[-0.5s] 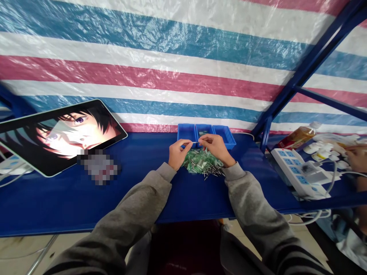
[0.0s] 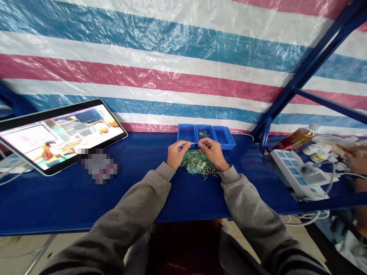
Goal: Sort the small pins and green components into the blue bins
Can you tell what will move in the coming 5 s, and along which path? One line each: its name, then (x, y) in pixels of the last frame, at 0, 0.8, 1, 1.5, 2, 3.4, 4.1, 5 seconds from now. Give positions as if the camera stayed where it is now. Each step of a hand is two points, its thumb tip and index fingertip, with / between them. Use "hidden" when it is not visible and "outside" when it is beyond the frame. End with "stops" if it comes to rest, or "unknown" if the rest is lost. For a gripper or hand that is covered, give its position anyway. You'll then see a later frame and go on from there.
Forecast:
right hand: (198, 143)/(199, 145) (198, 140)/(198, 141) (198, 140)/(198, 140) (200, 143)/(200, 144) (200, 142)/(200, 145) (206, 140)/(203, 142) (198, 148)/(195, 147) (202, 144)/(200, 145)

